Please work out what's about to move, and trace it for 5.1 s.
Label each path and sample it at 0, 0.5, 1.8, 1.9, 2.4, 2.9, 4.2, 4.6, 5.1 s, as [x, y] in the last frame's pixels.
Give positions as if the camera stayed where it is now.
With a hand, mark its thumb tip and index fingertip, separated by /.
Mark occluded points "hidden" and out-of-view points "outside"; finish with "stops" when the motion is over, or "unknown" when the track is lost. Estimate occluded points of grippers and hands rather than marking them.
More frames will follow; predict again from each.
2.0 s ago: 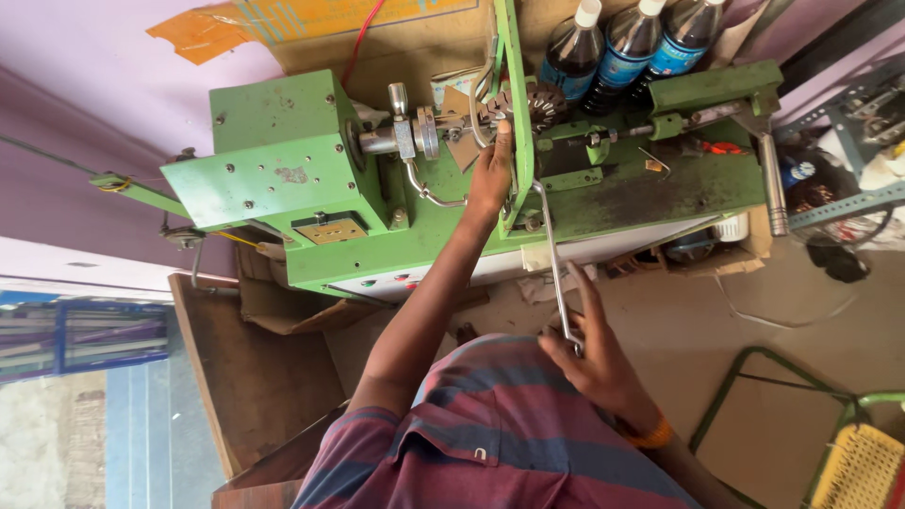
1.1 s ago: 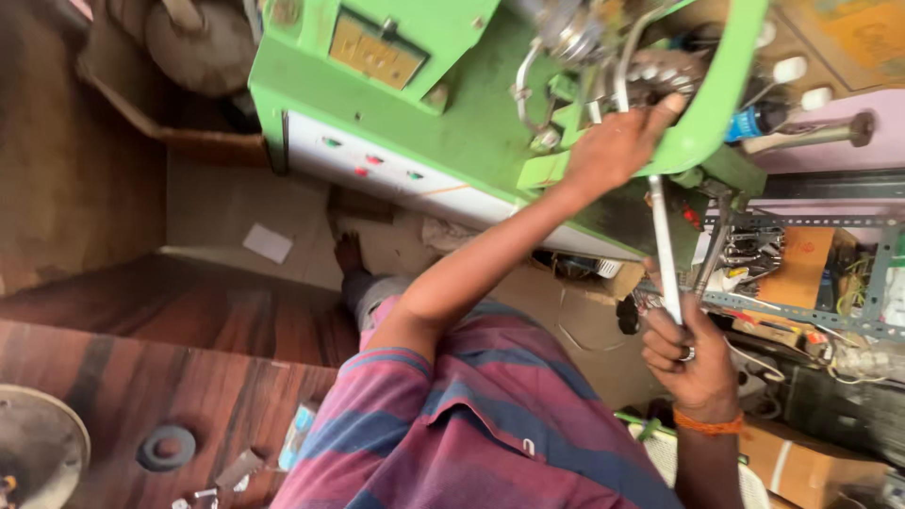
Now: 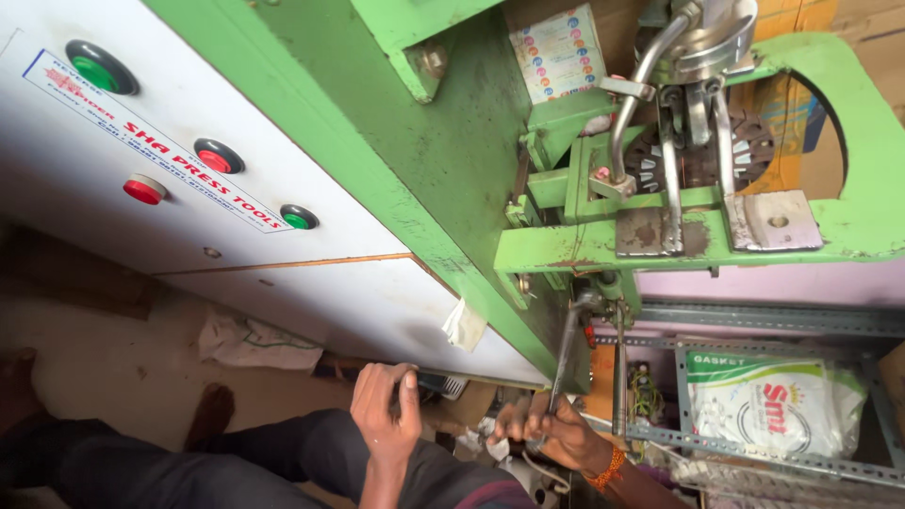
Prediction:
long steel ring spanner: [563, 365] [592, 348] [548, 370] [604, 376] [600, 380] [623, 379] [679, 502] [686, 366] [778, 301]
left hand: [408, 372]/[410, 371] [479, 346]/[476, 347] [541, 208]/[515, 207] [534, 212]/[512, 211] [520, 228]/[504, 220] [501, 231]/[480, 226] [539, 352]/[511, 338] [546, 346]/[512, 365] [553, 303]/[542, 219]
right hand: [545, 421]/[538, 430] [608, 388]/[555, 370] [523, 442]/[557, 366] [578, 443]/[619, 371] [600, 455]/[597, 371] [619, 443]/[625, 361] outside [861, 363]/[808, 355] outside

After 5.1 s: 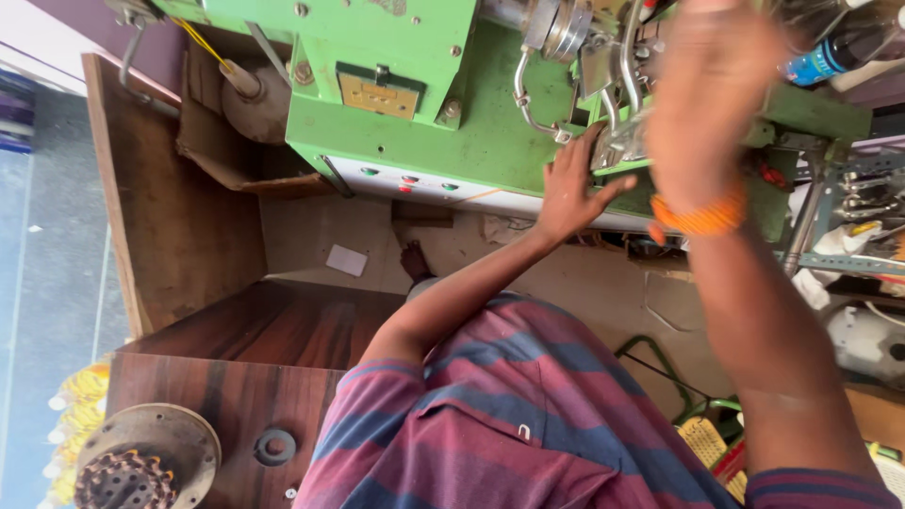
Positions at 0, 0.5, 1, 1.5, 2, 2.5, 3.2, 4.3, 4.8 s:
long steel ring spanner: [689, 184] [648, 100] [645, 154] [644, 171] [602, 165] [603, 166] [610, 166] hidden [645, 171]
steel rotating winding arm with counterweight: [540, 21] [540, 21] [540, 21] [512, 33] [483, 7] [505, 3] outside [520, 5] [520, 5]
left hand: [622, 184]/[593, 126] [615, 174]/[608, 125] [572, 212]/[555, 159] outside [487, 126]/[475, 113] [568, 167]/[566, 148] [557, 159]/[559, 150] [515, 117]/[518, 102] [539, 139]/[549, 112]
right hand: [733, 17]/[716, 55] outside/[735, 30] unknown

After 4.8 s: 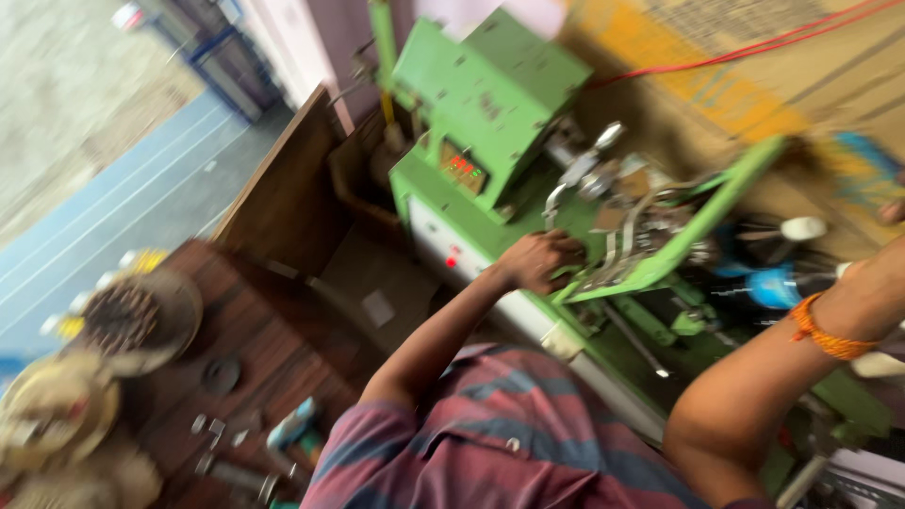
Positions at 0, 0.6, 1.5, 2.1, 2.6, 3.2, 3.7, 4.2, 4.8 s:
left hand: [565, 280]/[582, 265] [514, 249]/[519, 219] [467, 216]/[452, 165] [465, 213]/[452, 161] [464, 216]/[450, 165] [466, 222]/[449, 170] stops
right hand: [883, 210]/[864, 209] [710, 222]/[694, 223] unknown

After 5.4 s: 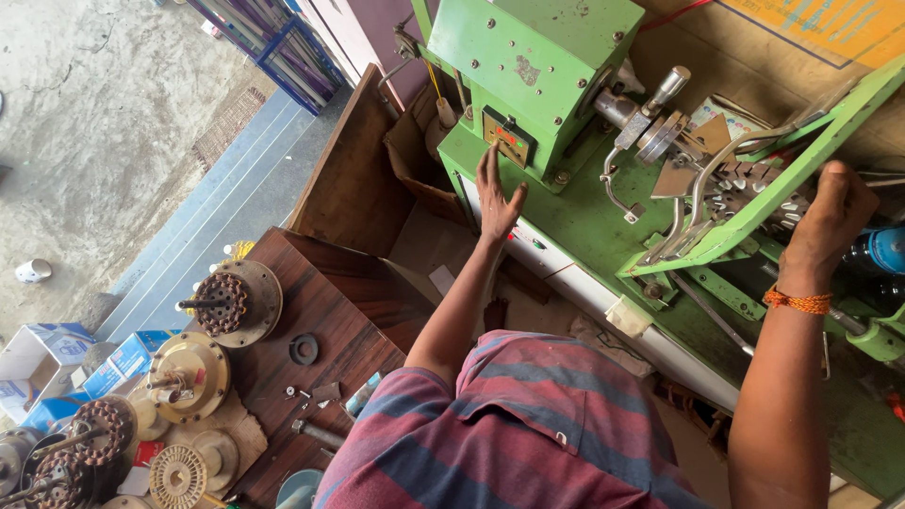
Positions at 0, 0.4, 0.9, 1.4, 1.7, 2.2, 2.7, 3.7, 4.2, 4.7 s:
left hand: [524, 185]/[493, 141] [526, 186]/[498, 140] [525, 186]/[498, 141] [523, 186]/[498, 140] [524, 187]/[498, 140] [525, 188]/[498, 140] [519, 172]/[484, 128] [515, 242]/[506, 239] [537, 247]/[506, 231] [435, 275]/[455, 266]
right hand: [838, 164]/[822, 196] [837, 166]/[819, 192] [836, 169]/[815, 191] [835, 167]/[816, 200] [835, 168]/[819, 199] [837, 167]/[818, 196] [837, 168]/[823, 197] [840, 176]/[835, 165] unknown

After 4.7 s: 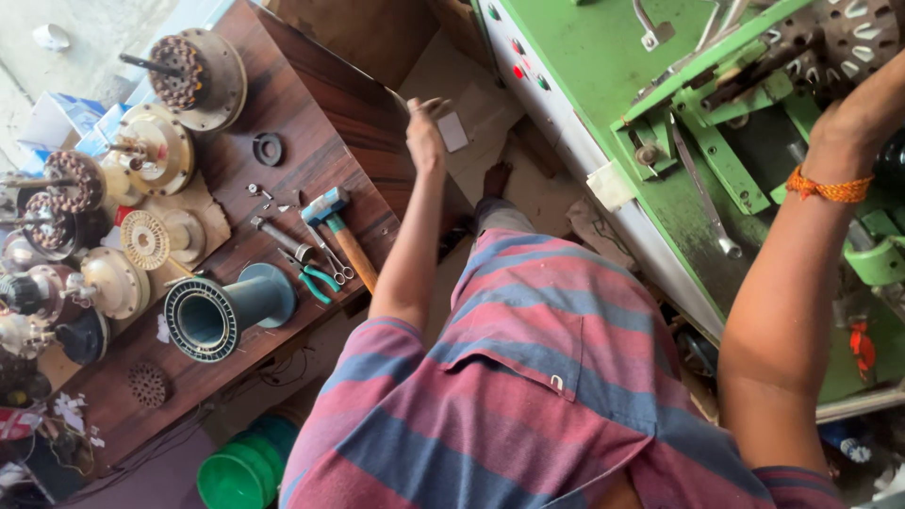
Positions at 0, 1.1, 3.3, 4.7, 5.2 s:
left hand: [414, 87]/[443, 86] [507, 91]/[508, 76] [395, 181]/[385, 173] [395, 185]/[390, 184] [395, 182]/[391, 182]
right hand: outside outside outside outside outside/[898, 3]

